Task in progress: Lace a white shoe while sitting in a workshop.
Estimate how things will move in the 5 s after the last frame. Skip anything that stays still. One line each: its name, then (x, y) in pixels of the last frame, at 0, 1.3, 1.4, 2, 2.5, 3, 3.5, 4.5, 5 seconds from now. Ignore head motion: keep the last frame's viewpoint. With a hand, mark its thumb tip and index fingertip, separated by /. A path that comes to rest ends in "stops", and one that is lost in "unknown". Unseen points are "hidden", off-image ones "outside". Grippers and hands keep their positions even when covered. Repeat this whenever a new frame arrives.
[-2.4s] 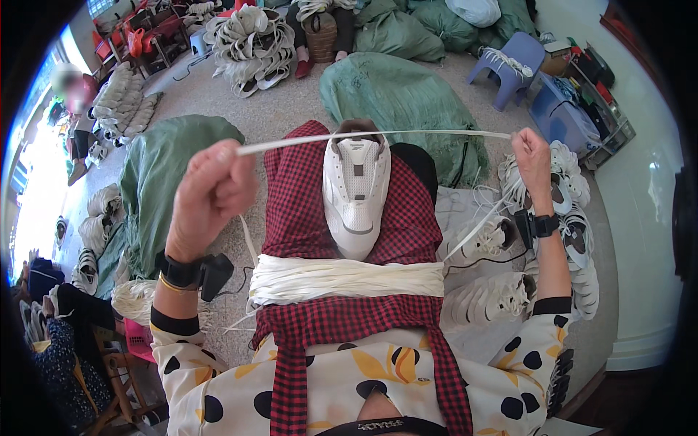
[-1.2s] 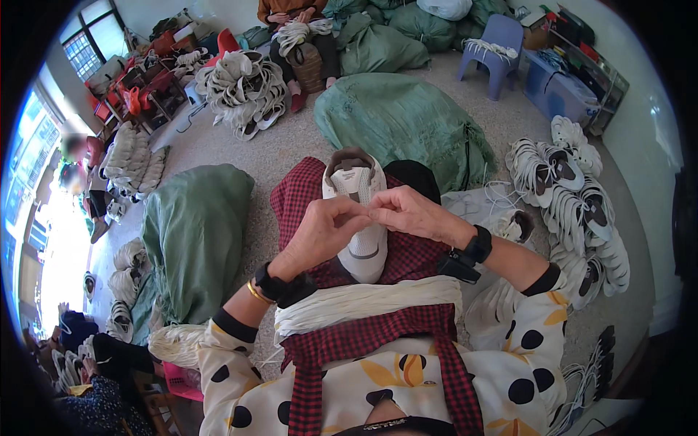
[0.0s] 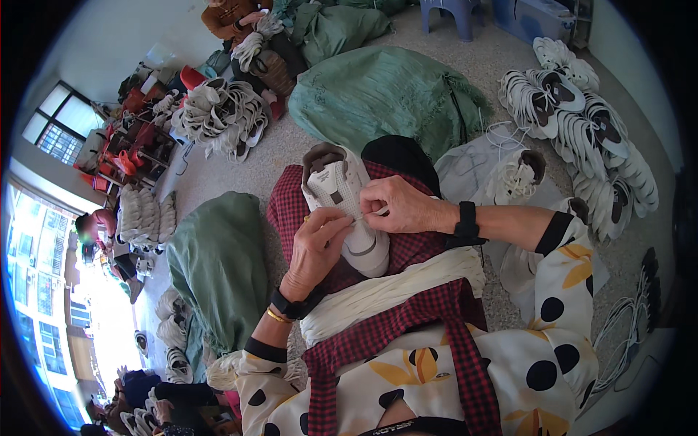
flat white shoelace: (359, 218) (350, 222) (350, 222) (355, 218) (350, 219) (335, 229) (359, 216) (344, 223) (335, 232)
left hand: (346, 231)/(348, 220) (343, 230)/(338, 221) (342, 230)/(335, 222) (348, 228)/(342, 221) (314, 230)/(311, 234) (207, 253)/(204, 252) (347, 235)/(336, 220) (173, 310)/(176, 308) (146, 340)/(143, 335)
right hand: (369, 218)/(373, 212) (359, 219)/(363, 211) (360, 219)/(363, 210) (366, 211)/(363, 205) (368, 218)/(359, 209) (386, 207)/(376, 200) (393, 194)/(382, 182) (557, 91)/(553, 87) (615, 96)/(612, 86)

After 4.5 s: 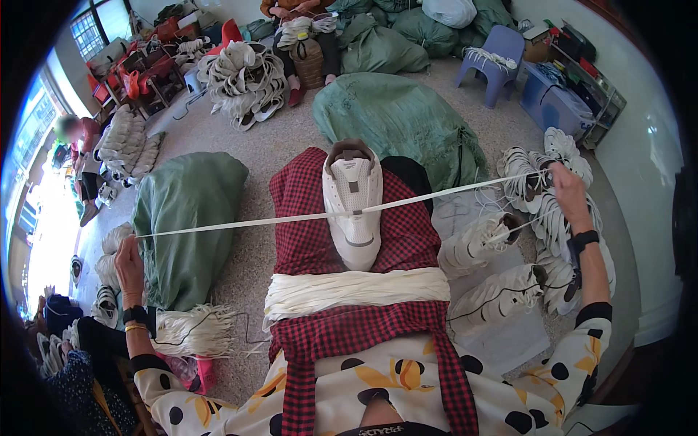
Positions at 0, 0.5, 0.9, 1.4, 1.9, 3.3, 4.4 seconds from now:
flat white shoelace: (356, 211) (358, 212) (357, 211) (357, 214) (353, 214) (354, 214) (371, 207)
left hand: (132, 241)/(134, 240) (89, 263)/(88, 256) (188, 199)/(190, 191) (331, 214)/(333, 212) (329, 215)/(327, 213) (325, 209)/(332, 210) (352, 205)/(341, 198)
right hand: (555, 174)/(553, 170) (602, 194)/(603, 186) (471, 173)/(465, 164) (378, 209)/(381, 207) (372, 211)/(372, 205) (380, 212)/(379, 210) (366, 178)/(367, 184)

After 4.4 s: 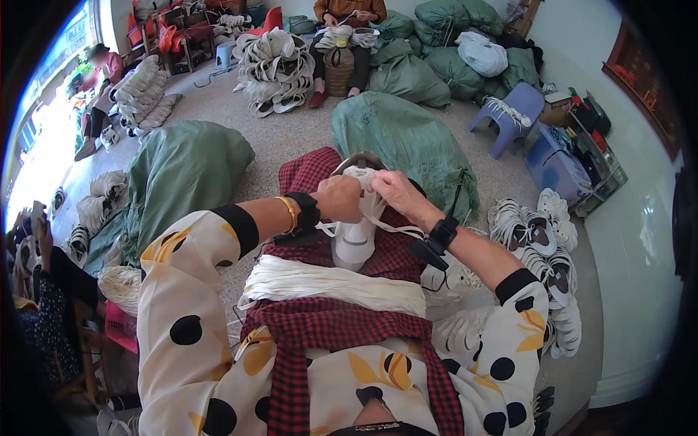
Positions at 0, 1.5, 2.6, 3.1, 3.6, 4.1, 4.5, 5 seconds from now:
flat white shoelace: (369, 218) (373, 223) (347, 179) (350, 180) (360, 185) (347, 202) stops
left hand: (352, 213)/(343, 203) (371, 200)/(372, 209) outside outside (330, 119)/(328, 98) (319, 246)/(319, 240) (312, 207)/(316, 204) (308, 222)/(312, 210)
right hand: (371, 190)/(370, 196) (378, 186)/(374, 192) (378, 238)/(383, 236) (371, 168)/(371, 163) (367, 154)/(366, 169) (360, 155)/(364, 171) (355, 157)/(355, 171) (349, 156)/(350, 171)

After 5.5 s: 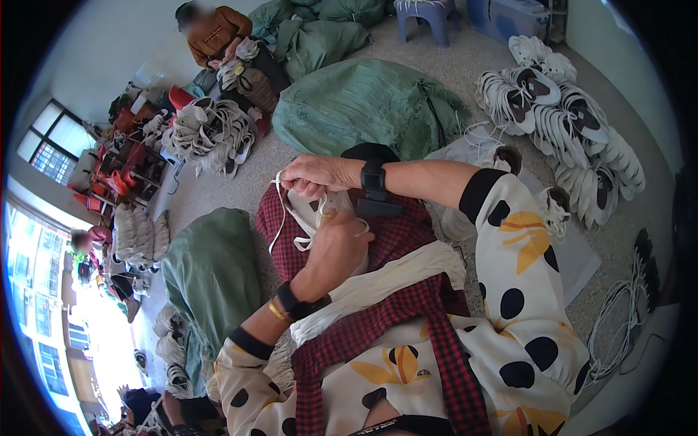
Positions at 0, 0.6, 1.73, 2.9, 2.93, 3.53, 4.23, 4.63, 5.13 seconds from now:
flat white shoelace: (318, 204) (311, 195) (315, 218) (325, 203) (326, 204) (329, 197) (318, 189) (311, 186) (278, 166)
left hand: (365, 236)/(361, 234) (335, 212)/(343, 194) (356, 269)/(357, 252) (332, 232)/(332, 224) (333, 232)/(333, 223) (341, 230)/(335, 225) (350, 231)/(344, 222) (345, 217)/(336, 220) (360, 229)/(332, 221)
right hand: (282, 179)/(291, 190) (280, 182)/(286, 192) (288, 184)/(300, 194) (353, 219)/(348, 211) (353, 219)/(348, 211) (362, 212)/(352, 204) (339, 184)/(344, 183) (317, 171)/(327, 163) (222, 159)/(227, 149)

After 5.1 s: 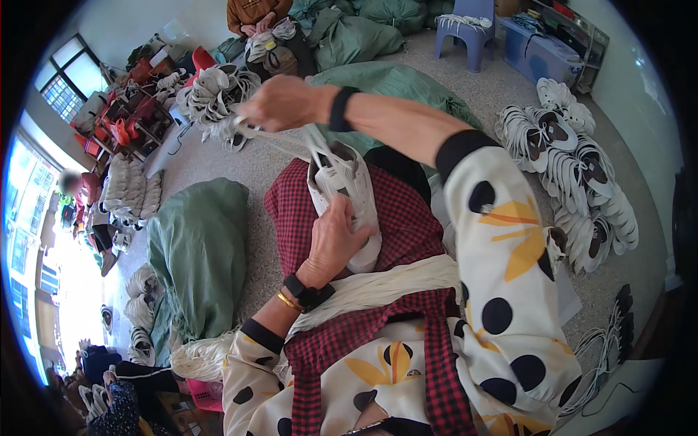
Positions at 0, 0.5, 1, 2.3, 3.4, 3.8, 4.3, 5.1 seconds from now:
flat white shoelace: (305, 147) (327, 141) (366, 166) (348, 178) (355, 186) (357, 174) (349, 139) (334, 88)
left hand: (372, 229)/(347, 214) (335, 232)/(326, 232) (344, 222)/(337, 214) (351, 222)/(344, 216) (348, 224)/(341, 222) (340, 224)/(336, 225) (351, 218)/(348, 212) (346, 217)/(346, 213)
right hand: (250, 125)/(257, 116) (301, 77)/(307, 79) (376, 136)/(382, 135) (364, 195)/(351, 187) (352, 206)/(371, 215) (357, 152)/(357, 168) (345, 82)/(334, 110) outside/(276, 16)

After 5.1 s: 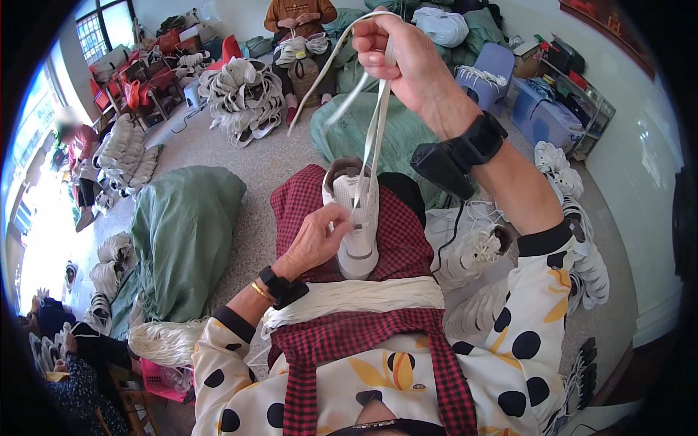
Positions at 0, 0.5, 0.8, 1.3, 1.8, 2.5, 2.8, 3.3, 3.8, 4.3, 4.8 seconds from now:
flat white shoelace: (376, 109) (346, 117) (340, 97) (326, 144) (303, 113) (264, 37) (286, 18) (358, 91) (325, 97) (300, 115) (318, 107)
left hand: (347, 227)/(347, 223) (358, 164)/(368, 173) (335, 93)/(356, 117) (299, 127)/(307, 135) outside/(270, 3) unknown
right hand: (368, 20)/(348, 34) outside outside (385, 68)/(366, 106) (419, 95)/(407, 110) (365, 199)/(360, 202) (371, 214)/(366, 207) (380, 216)/(378, 215) (391, 204)/(384, 187) (492, 124)/(448, 119) (471, 367)/(464, 379)

